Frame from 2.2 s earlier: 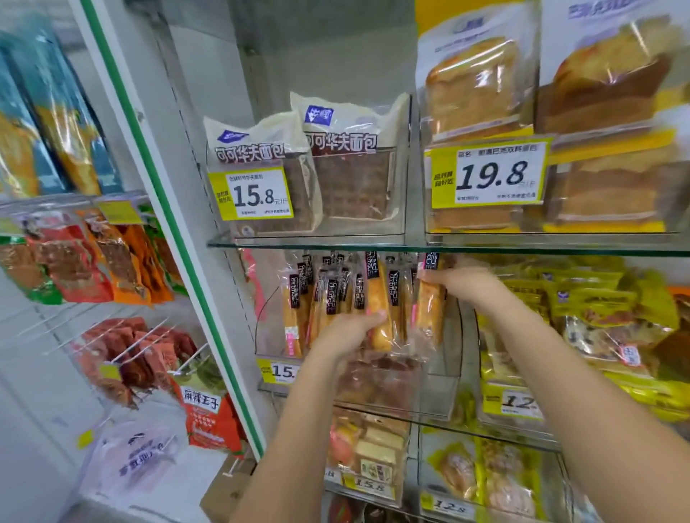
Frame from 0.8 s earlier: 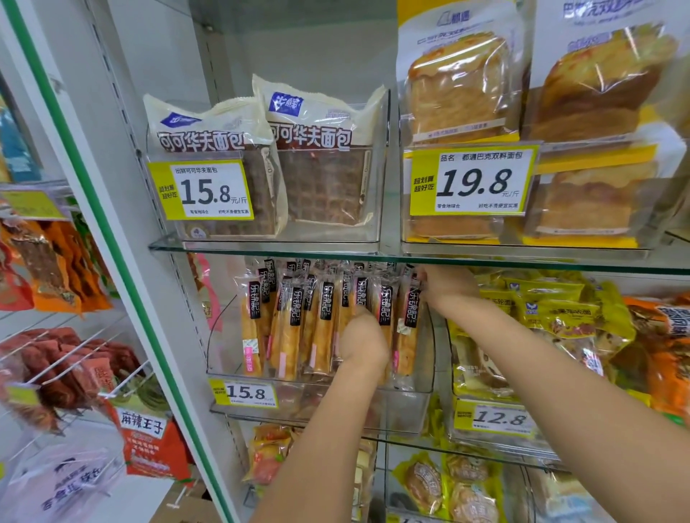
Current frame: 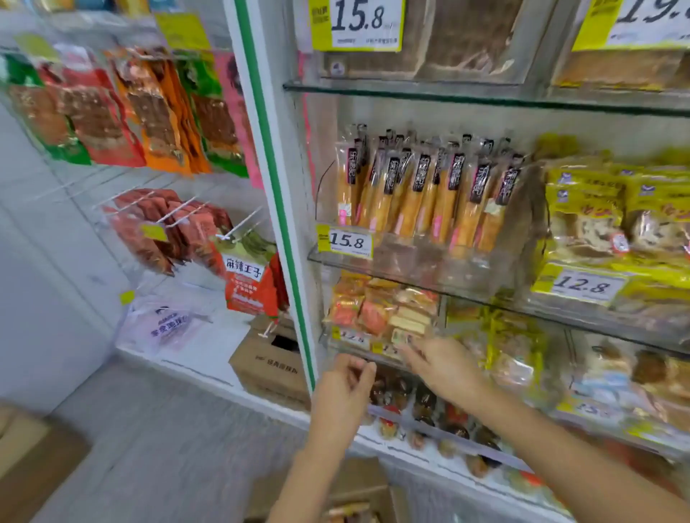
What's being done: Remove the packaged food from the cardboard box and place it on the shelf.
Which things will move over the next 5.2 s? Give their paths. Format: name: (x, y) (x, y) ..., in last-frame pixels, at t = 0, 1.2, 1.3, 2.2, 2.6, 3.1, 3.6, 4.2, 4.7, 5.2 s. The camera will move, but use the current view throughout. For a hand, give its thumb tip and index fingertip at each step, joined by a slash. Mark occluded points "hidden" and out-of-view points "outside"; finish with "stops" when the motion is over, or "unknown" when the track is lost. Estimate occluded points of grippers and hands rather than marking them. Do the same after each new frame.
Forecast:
wrapped bread stick: hidden outside outside outside outside (337, 498) (304, 438) (398, 279) (443, 179) (421, 203)
wrapped bread stick: hidden outside outside outside outside (387, 508) (418, 435) (546, 221) (481, 196) (445, 217)
left hand: (372, 360)/(369, 369) outside outside outside outside (382, 502)/(374, 499) (344, 450)/(336, 435) (417, 261)/(409, 264) (459, 196)/(450, 177) (430, 204)/(412, 183)
right hand: (394, 340)/(417, 369) outside outside outside (382, 520)/outside outside/(387, 510) (453, 484)/(466, 428) (596, 237)/(638, 196) (502, 192)/(510, 156) (449, 188)/(454, 158)

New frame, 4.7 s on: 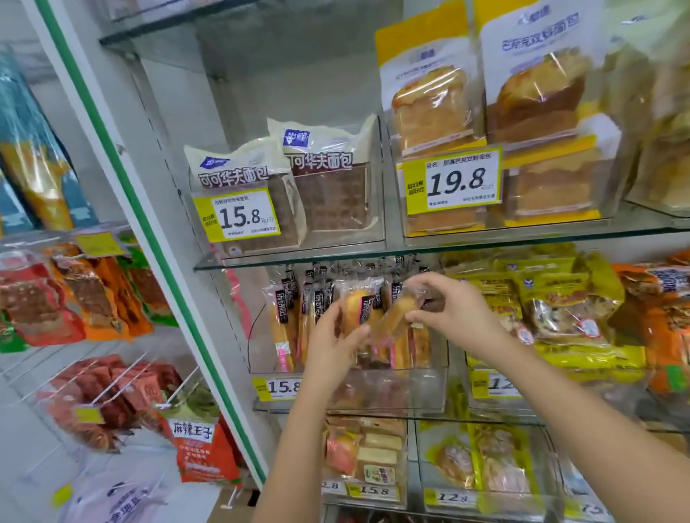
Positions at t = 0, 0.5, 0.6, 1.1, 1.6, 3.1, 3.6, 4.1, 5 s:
wrapped bread stick: (354, 313) (351, 327) stops
wrapped bread stick: (394, 318) (378, 333) (379, 331) (380, 330) (382, 319) stops
left hand: (370, 327)/(360, 309) (359, 326)/(340, 307) (361, 332)/(340, 318) (346, 340)/(335, 342) outside outside outside outside outside
right hand: (404, 317)/(401, 285) (371, 308)/(370, 279) (372, 309)/(370, 275) (370, 303)/(376, 266) outside outside outside outside outside

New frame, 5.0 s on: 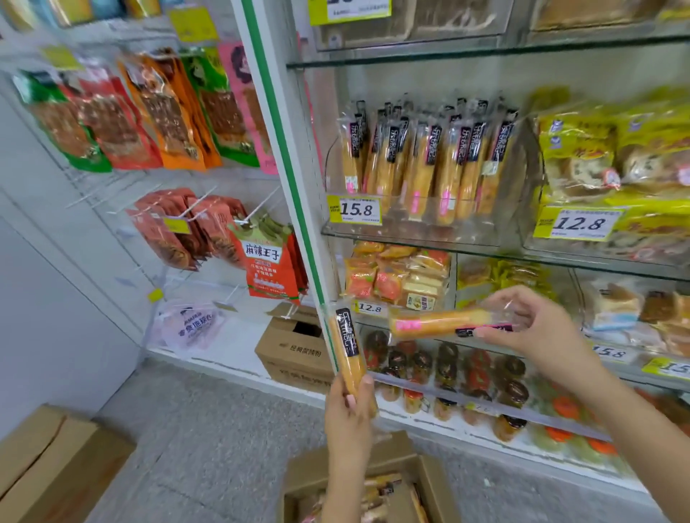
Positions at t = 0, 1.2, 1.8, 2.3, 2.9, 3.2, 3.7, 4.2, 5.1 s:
wrapped bread stick: (350, 361) (470, 159) (475, 165) (478, 161) (474, 179) stops
wrapped bread stick: (447, 322) (502, 174) stops
wrapped bread stick: outside outside outside outside outside outside outside outside (348, 475)
wrapped bread stick: (417, 505) (417, 505) (417, 505) (417, 505) (417, 505) (417, 505) (417, 505) (414, 510) (395, 441)
left hand: (369, 374)/(371, 371) (481, 177)/(455, 151) (481, 181)/(450, 164) (471, 168)/(464, 160) (334, 430)/(331, 437) (319, 513)/outside outside outside (353, 461)/(358, 479)
right hand: (471, 334)/(483, 310) (507, 160)/(509, 127) (508, 145)/(501, 114) (514, 120)/(525, 76) (395, 375)/(405, 380) (402, 455)/(398, 456) (407, 500)/(402, 482) (409, 515)/(416, 507) (386, 446)/(392, 444)

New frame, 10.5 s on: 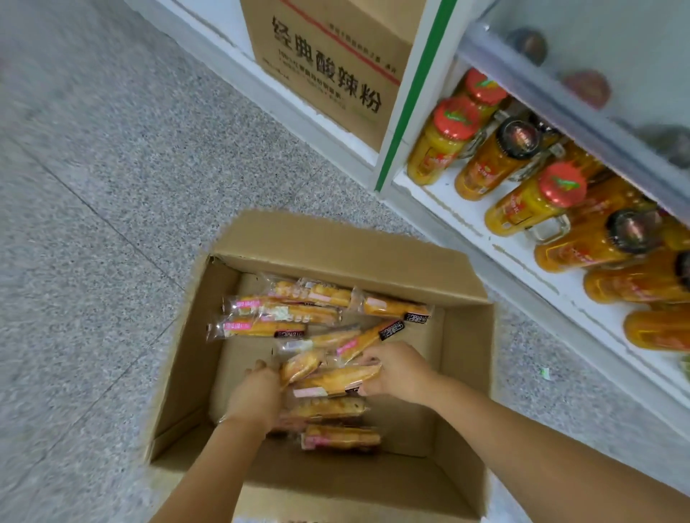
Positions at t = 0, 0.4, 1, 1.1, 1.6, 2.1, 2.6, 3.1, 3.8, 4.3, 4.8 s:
wrapped bread stick: (336, 381) (422, 358) hidden hidden hidden hidden hidden hidden hidden hidden hidden
left hand: (284, 388)/(283, 359) (331, 324)/(330, 314) unknown
right hand: (355, 390)/(355, 359) (492, 399)/(490, 340) unknown

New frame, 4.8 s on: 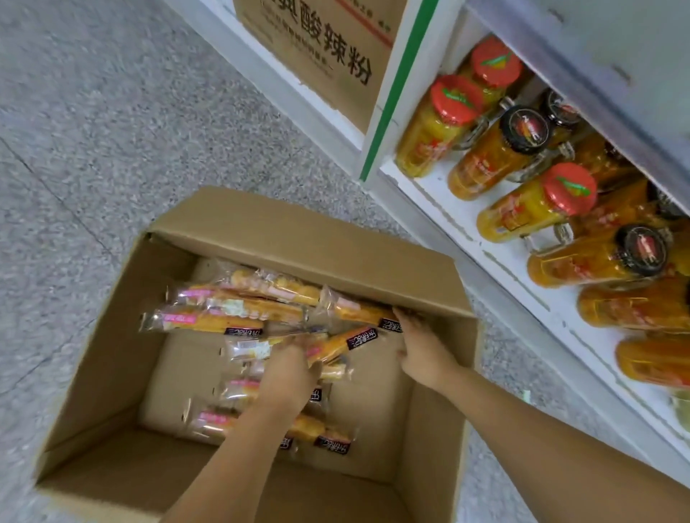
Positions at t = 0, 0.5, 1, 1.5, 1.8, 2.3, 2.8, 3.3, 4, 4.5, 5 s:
wrapped bread stick: (340, 344) (331, 364) (247, 394) hidden hidden hidden hidden hidden hidden hidden hidden
wrapped bread stick: (364, 314) (366, 339) (426, 349) hidden hidden hidden hidden hidden hidden hidden hidden
left hand: (319, 357)/(316, 335) (324, 386)/(307, 361) (288, 441)/(285, 457) unknown
right hand: (395, 349)/(396, 304) (368, 374)/(387, 357) (459, 431)/(444, 405) unknown

